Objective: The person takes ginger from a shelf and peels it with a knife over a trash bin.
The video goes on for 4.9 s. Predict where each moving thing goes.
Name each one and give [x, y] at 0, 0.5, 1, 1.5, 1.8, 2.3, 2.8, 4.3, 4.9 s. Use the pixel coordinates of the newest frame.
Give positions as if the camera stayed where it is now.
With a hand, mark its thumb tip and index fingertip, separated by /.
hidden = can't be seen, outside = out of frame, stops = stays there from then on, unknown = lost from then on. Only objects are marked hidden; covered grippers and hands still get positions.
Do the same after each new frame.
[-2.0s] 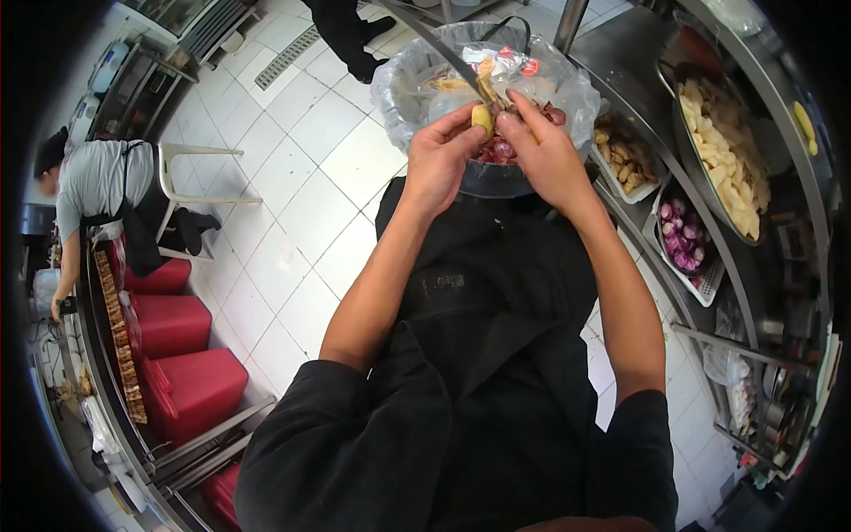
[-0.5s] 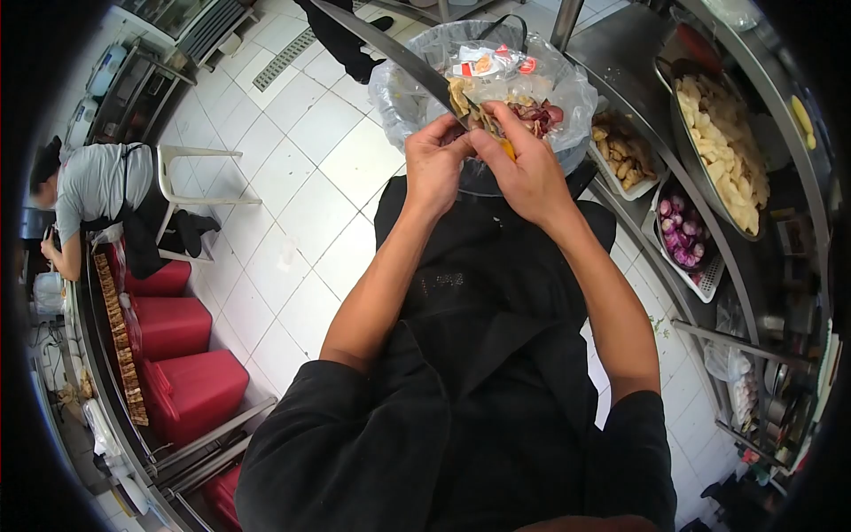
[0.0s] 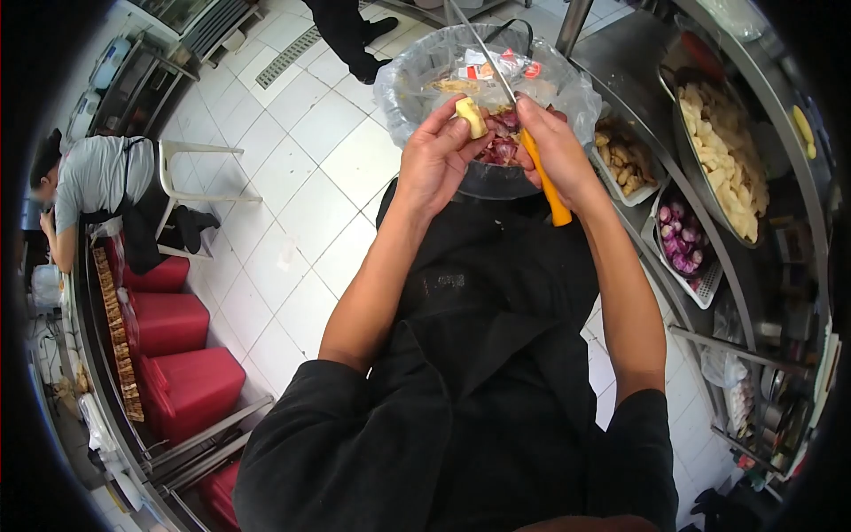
large knife with orange handle: [508, 93] [431, 95] [427, 96] [443, 80] [451, 74] [423, 103] [424, 106] [431, 95] [491, 88]
small peeled ginger piece: [469, 117] [475, 111] [475, 113] [465, 117] [470, 115] [471, 109] [478, 111] [469, 136] [488, 154]
left hand: [465, 118]/[465, 96] [462, 118]/[461, 94] [465, 129]/[463, 96] [470, 123]/[478, 103] [461, 114]/[471, 98] [464, 124]/[469, 99] [466, 123]/[478, 103] [470, 129]/[485, 113] [485, 157]/[504, 104]
right hand: [521, 100]/[505, 108] [479, 150]/[496, 112] [480, 153]/[499, 109] [490, 138]/[499, 113] [496, 131]/[509, 105] [476, 154]/[495, 107] [477, 156]/[501, 106] [480, 146]/[493, 102] [531, 144]/[558, 83]

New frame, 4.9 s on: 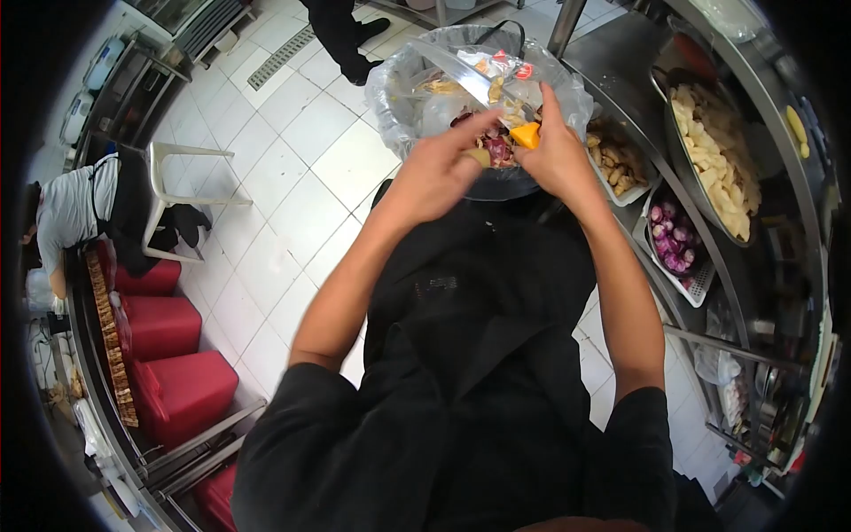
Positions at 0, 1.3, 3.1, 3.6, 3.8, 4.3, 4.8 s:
large knife with orange handle: [481, 90] [550, 111] [634, 311] [626, 300] [623, 296] [617, 288] [636, 231]
left hand: [474, 160]/[494, 107] [544, 171]/[594, 140] unknown
right hand: [521, 146]/[549, 85] [591, 168]/[618, 96] [614, 333]/[626, 328] unknown

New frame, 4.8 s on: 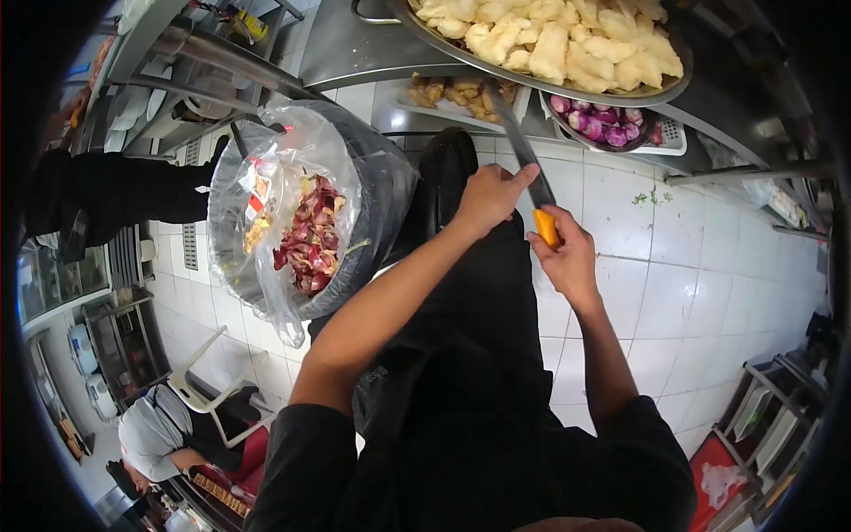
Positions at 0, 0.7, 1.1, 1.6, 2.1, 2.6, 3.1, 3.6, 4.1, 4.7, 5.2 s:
large knife with orange handle: [531, 173] [483, 210] [473, 200] [485, 221] [423, 270] [400, 292] [329, 308] [270, 351] [257, 330] [238, 330] [321, 316]
large knobby ginger root: hidden hidden hidden [551, 177] [491, 261] [504, 283] [697, 212] hidden hidden hidden hidden
oval knob of ginger: hidden hidden hidden hidden hidden [453, 310] [391, 319] [306, 343] [280, 309] [251, 307] [246, 323]
left hand: [530, 168]/[511, 191] [491, 205]/[497, 218] [483, 200]/[493, 208] [490, 218]/[502, 210] [443, 299]/[461, 283] [417, 315]/[437, 292] [349, 340]/[373, 296] [276, 363]/[286, 328] [261, 339]/[266, 308] [238, 334]/[252, 322] [253, 332]/[233, 308]
right hand: [532, 236]/[545, 210] [499, 83]/[502, 66] [485, 87]/[492, 80] [556, 207]/[559, 200] [494, 305]/[499, 278] [493, 265]/[463, 269] [734, 219]/[703, 138] unknown

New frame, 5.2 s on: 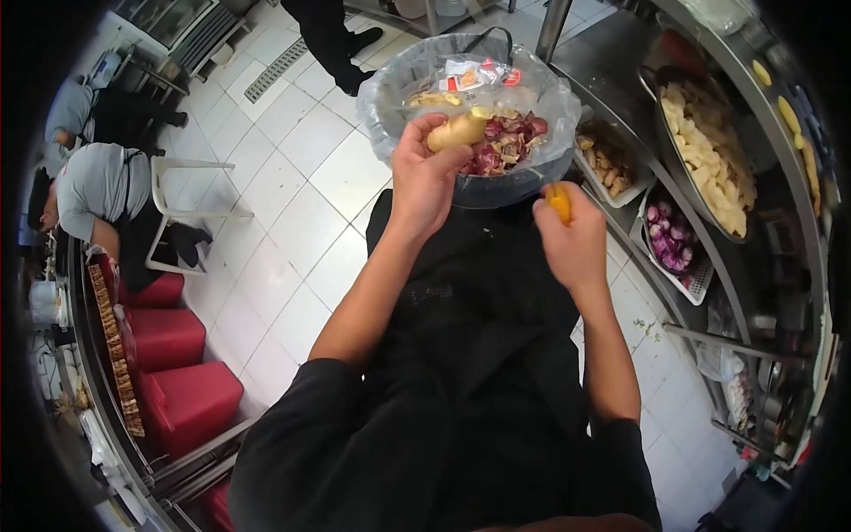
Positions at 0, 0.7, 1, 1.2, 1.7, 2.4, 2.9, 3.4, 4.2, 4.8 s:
large knife with orange handle: [543, 181] [482, 147] [477, 142] [490, 137] [483, 144] [473, 124] [488, 110] [425, 146] [423, 135] [417, 131]
left hand: [465, 140]/[450, 111] [476, 150]/[453, 128] [469, 148]/[450, 130] [470, 143]/[459, 122] [475, 149]/[464, 120] [468, 148]/[461, 120] [444, 132]/[452, 110] [415, 114]/[436, 119] [434, 118]/[454, 119] [423, 110]/[444, 111]
right hand: [540, 200]/[549, 195] [515, 209]/[529, 194] [512, 209]/[524, 196] [519, 208]/[531, 196] [523, 214]/[534, 199] [500, 170]/[514, 169] [497, 146]/[516, 126] [465, 193]/[491, 151] [460, 182]/[476, 133] [452, 172]/[465, 130]

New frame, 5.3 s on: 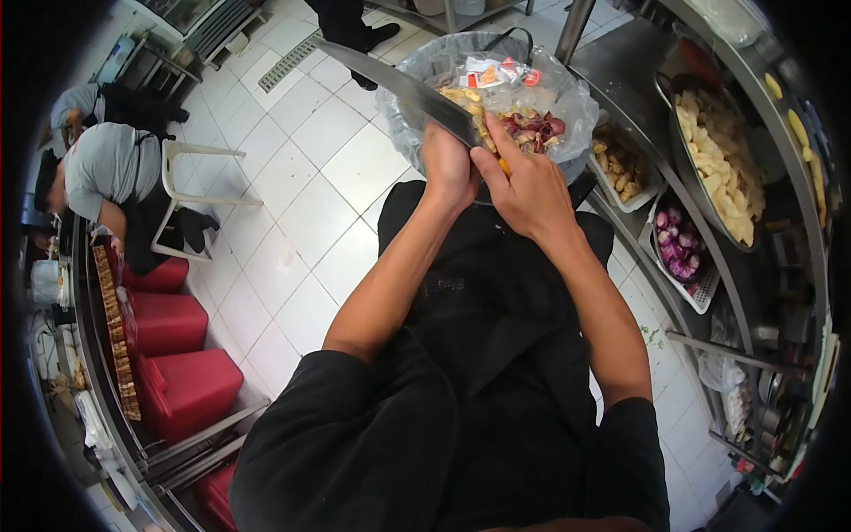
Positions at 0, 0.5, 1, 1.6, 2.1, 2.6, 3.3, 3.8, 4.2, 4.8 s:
large knife with orange handle: [445, 113] [484, 87] [438, 125] [436, 123] [445, 100] [441, 105] [481, 87] [494, 88] [440, 118] [437, 119]
left hand: [452, 104]/[475, 101] [458, 111]/[481, 118] [433, 105]/[465, 106] [438, 100]/[467, 101] [449, 104]/[476, 101] [448, 98]/[472, 99] [453, 107]/[474, 107] [444, 105]/[470, 105] stops
right hand: [477, 154]/[492, 117] [500, 119]/[510, 106] [474, 166]/[489, 127] [472, 167]/[487, 125] [482, 144]/[495, 110] [478, 151]/[493, 116] [494, 112]/[496, 110] [507, 109]/[508, 104] [473, 157]/[487, 120] [471, 159]/[489, 121]

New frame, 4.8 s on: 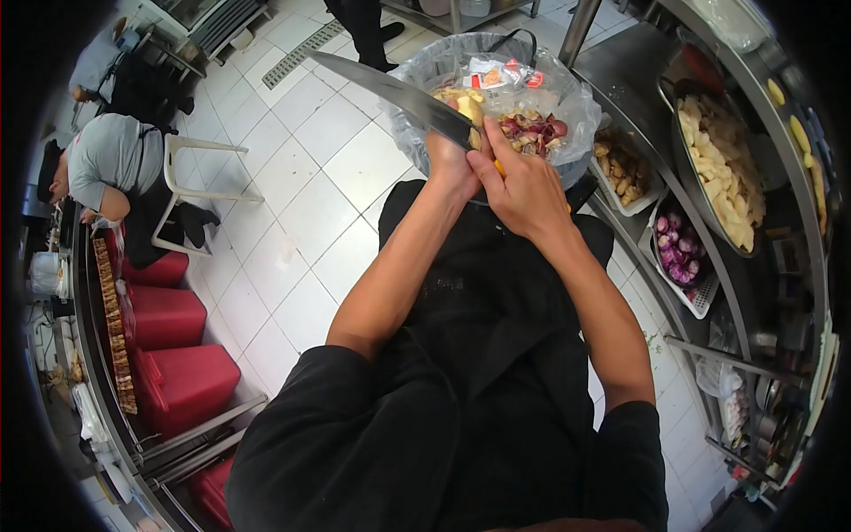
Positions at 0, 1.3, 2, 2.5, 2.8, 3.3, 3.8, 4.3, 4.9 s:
large knife with orange handle: [441, 118] [447, 109] [490, 80] [444, 114] [441, 117] [449, 108] [491, 86] [449, 109] [500, 93]
oval knob of ginger: [469, 112] [471, 107] [480, 131] [463, 104] [464, 104] [471, 105] [469, 125] [471, 105] [463, 129]
right hand: [474, 158]/[492, 122] [480, 149]/[493, 117] [506, 102]/[498, 105] [478, 153]/[492, 115] [474, 158]/[490, 120] [479, 152]/[496, 116] [509, 109]/[514, 98] [480, 146]/[496, 113] [515, 117]/[511, 115]

